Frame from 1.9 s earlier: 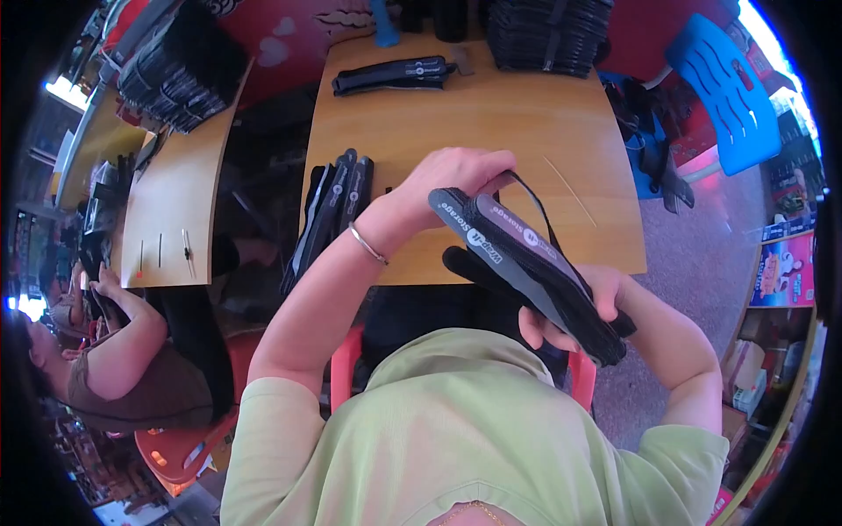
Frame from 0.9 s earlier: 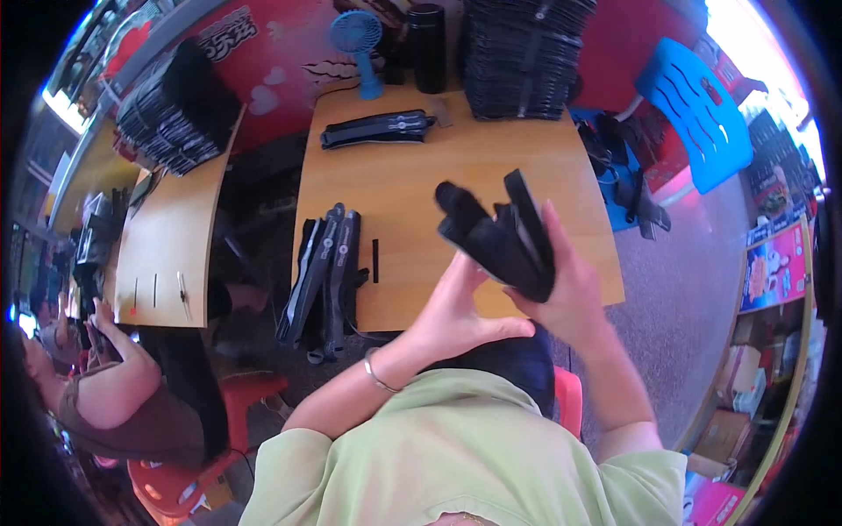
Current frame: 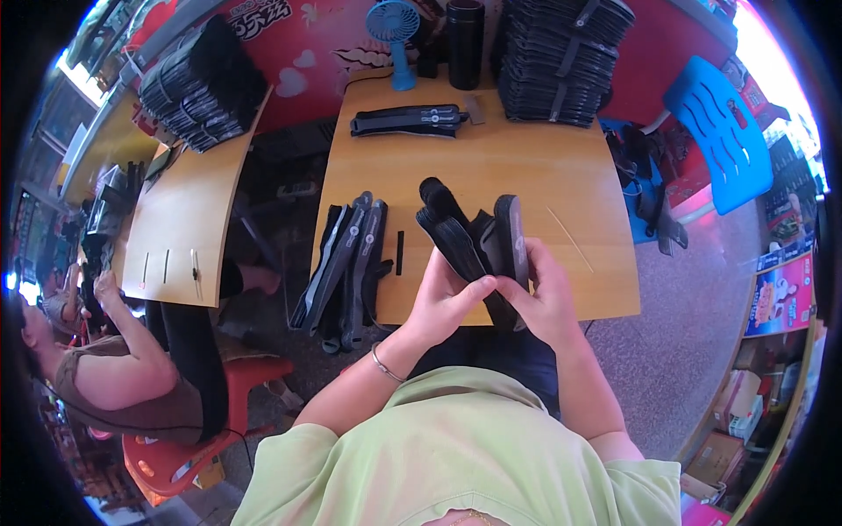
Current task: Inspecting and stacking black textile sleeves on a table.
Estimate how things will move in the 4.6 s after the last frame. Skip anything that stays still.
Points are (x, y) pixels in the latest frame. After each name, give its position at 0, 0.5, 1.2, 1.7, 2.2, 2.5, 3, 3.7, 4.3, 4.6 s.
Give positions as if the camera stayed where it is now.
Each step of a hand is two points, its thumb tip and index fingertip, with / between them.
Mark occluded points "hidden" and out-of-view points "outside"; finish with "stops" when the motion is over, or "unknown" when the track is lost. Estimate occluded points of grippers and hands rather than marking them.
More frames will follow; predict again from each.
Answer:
bundle of black sleeves with grey logo faces: (479, 247) (457, 256) (470, 254) (475, 238) (466, 252) (479, 252) (349, 250) (457, 229) (454, 255) (391, 241)
left hand: (496, 280)/(474, 229) (490, 282)/(461, 218) (516, 301)/(451, 207) (495, 270)/(467, 208) (466, 264)/(466, 213) (488, 282)/(480, 223) (325, 221)/(303, 199) (469, 223)/(425, 193) (470, 267)/(426, 223) (347, 209)/(347, 183)
right hand: (495, 276)/(510, 248) (510, 291)/(490, 240) (464, 236)/(465, 191) (527, 173)/(514, 162) (558, 193)/(541, 177) (542, 206)/(529, 174) (680, 200)/(667, 186) (570, 216)/(570, 197) (604, 174)/(574, 165) (645, 196)/(648, 191)

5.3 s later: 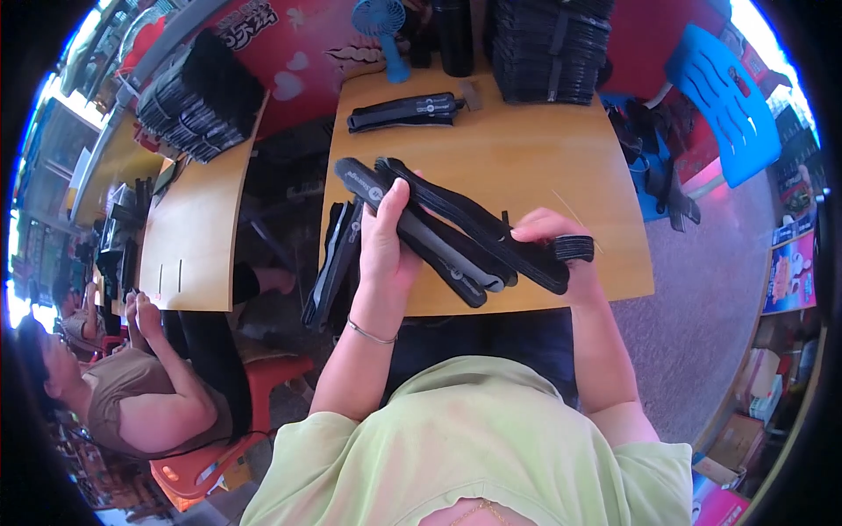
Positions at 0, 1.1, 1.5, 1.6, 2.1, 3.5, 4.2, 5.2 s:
bundle of black sleeves with grey logo faces: (454, 230) (450, 226) (480, 216) (479, 218) (435, 218) (399, 145) stops
thick bundle of black sleeves: (333, 263) (333, 263) (333, 263) (333, 263) (333, 263) (333, 263) (376, 274) (365, 275)
thin black cable: hidden hidden hidden hidden hidden hidden (434, 282) (403, 355)
left hand: (397, 179)/(411, 173) (485, 236)/(444, 197) (513, 258)/(473, 173) (517, 262)/(474, 173) (470, 222)/(430, 173) (361, 266)/(337, 231) (393, 281)/(370, 233) (386, 277)/(374, 231)
right hand: (520, 257)/(518, 233) (529, 189)/(533, 167) (491, 195)/(492, 157) (505, 198)/(487, 155) (453, 280)/(475, 170) (395, 301)/(381, 284) (501, 295)/(491, 293) (406, 324)/(386, 316)

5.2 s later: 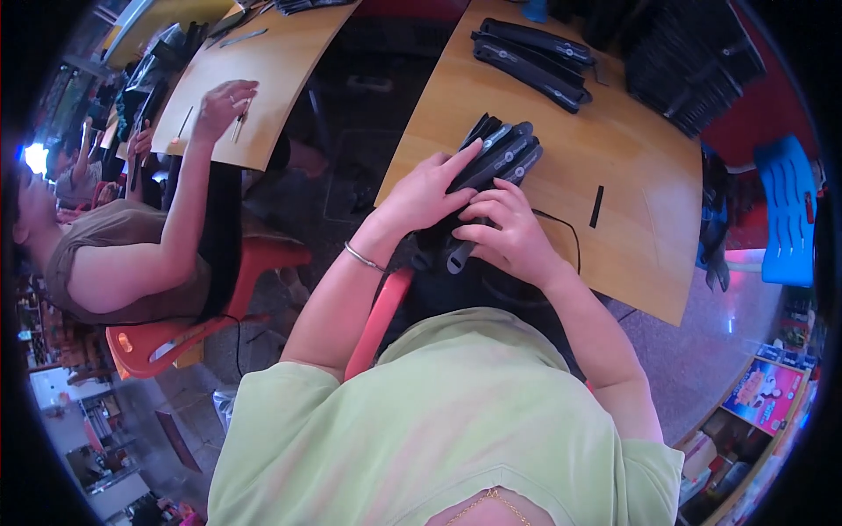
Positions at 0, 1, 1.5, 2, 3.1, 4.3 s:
thick bundle of black sleeves: (484, 178) (486, 163) (489, 164) (498, 171) (546, 117) (655, 164)
folded grey and black logo sleeve: hidden hidden hidden hidden (501, 181) (477, 184)
left hand: (475, 191)/(480, 140) (438, 223)/(457, 197) (448, 204)/(463, 174) (453, 206)/(469, 178) (547, 108)/(531, 71) (447, 91)/(454, 97)
right hand: (478, 249)/(466, 232) (494, 222)/(483, 201) (496, 212)/(494, 186) (513, 210)/(517, 183) (541, 152)/(575, 102) (718, 176)/(707, 158)

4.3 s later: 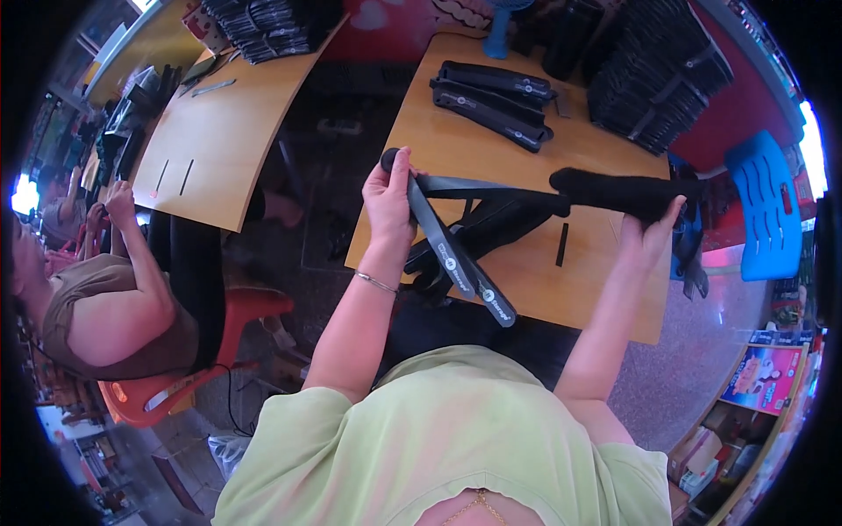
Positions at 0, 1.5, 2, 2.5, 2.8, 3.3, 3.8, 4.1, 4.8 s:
thick bundle of black sleeves: (618, 193) (640, 243) (644, 261) (642, 251) (638, 248) (650, 277) (658, 266) (693, 302) (682, 285)
folded grey and black logo sleeve: (441, 237) (475, 230) stops
left hand: (405, 148)/(412, 153) (448, 150)/(490, 143) (654, 288)/(645, 230) (644, 260)/(650, 223) (643, 246)/(652, 217) (666, 267)/(678, 246) (661, 262)/(657, 216) (612, 233)/(616, 206) (682, 294)/(678, 257)
right hand: (685, 195)/(673, 177) (720, 221)/(704, 203) (679, 248)/(672, 212) (673, 236)/(664, 213) (680, 226)/(662, 208) (708, 214)/(686, 201) (716, 248)/(708, 229) (745, 262)/(735, 249) (731, 267)/(725, 242)

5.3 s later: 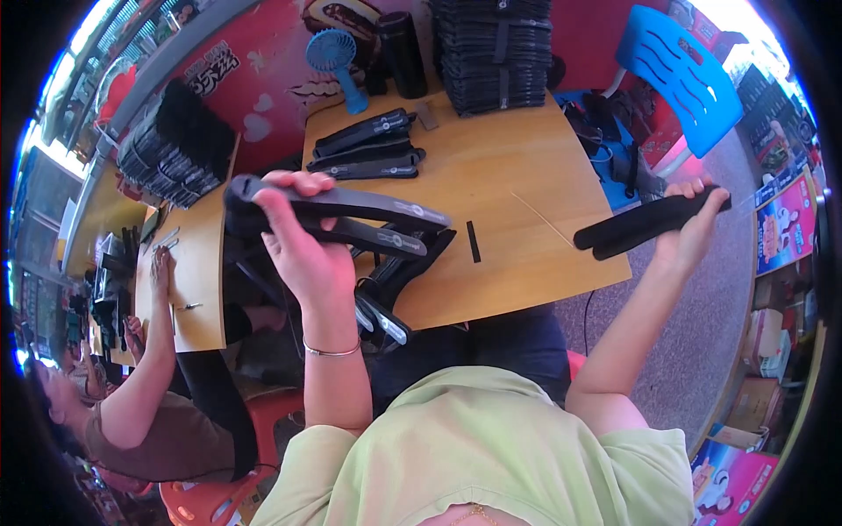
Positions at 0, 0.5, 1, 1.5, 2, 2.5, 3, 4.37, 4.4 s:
thick bundle of black sleeves: (349, 217) (496, 231) (484, 227) (494, 220) (473, 212) (445, 244) (436, 248) (398, 218) (401, 218)
left hand: (281, 186)/(317, 178) (533, 246)/(507, 214) (530, 237)/(499, 190) (521, 218)/(502, 196) (476, 212)/(443, 176) (451, 218)/(442, 177) (429, 242)/(441, 201) (362, 230)/(319, 164) (341, 230)/(302, 167)
right hand: (721, 179)/(698, 165) (519, 183)/(526, 151) (504, 198)/(495, 154) (526, 182)/(515, 159) (609, 136)/(581, 127) (489, 175)/(489, 143) (492, 165)/(479, 144) (411, 280)/(418, 183) (415, 274)/(417, 187)

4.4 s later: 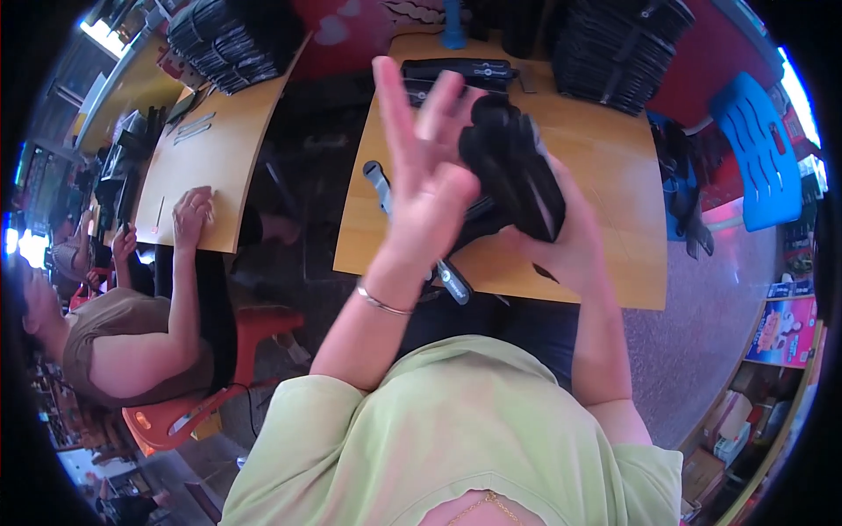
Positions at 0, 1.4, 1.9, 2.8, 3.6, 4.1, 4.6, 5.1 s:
thick bundle of black sleeves: (513, 168) (450, 167) (474, 156) (519, 177) (579, 171) (622, 198) (655, 223) (587, 190)
folded grey and black logo sleeve: (383, 195) (422, 186) (437, 192) (464, 203) (491, 193) (439, 201) (403, 221) (403, 221)
left hand: (477, 156)/(432, 67) (426, 196)/(429, 178) (464, 209)/(445, 195) (463, 217)/(462, 196) (518, 199)/(480, 138) (410, 163)/(400, 155) (378, 178)/(347, 150) (565, 255)/(554, 190)
right hand: (507, 233)/(539, 142) (441, 217)/(462, 162) (455, 215)/(477, 143) (481, 206)/(506, 159) (535, 198)/(570, 137) (649, 183)/(643, 169) (678, 205)/(680, 175) (574, 206)/(579, 173)

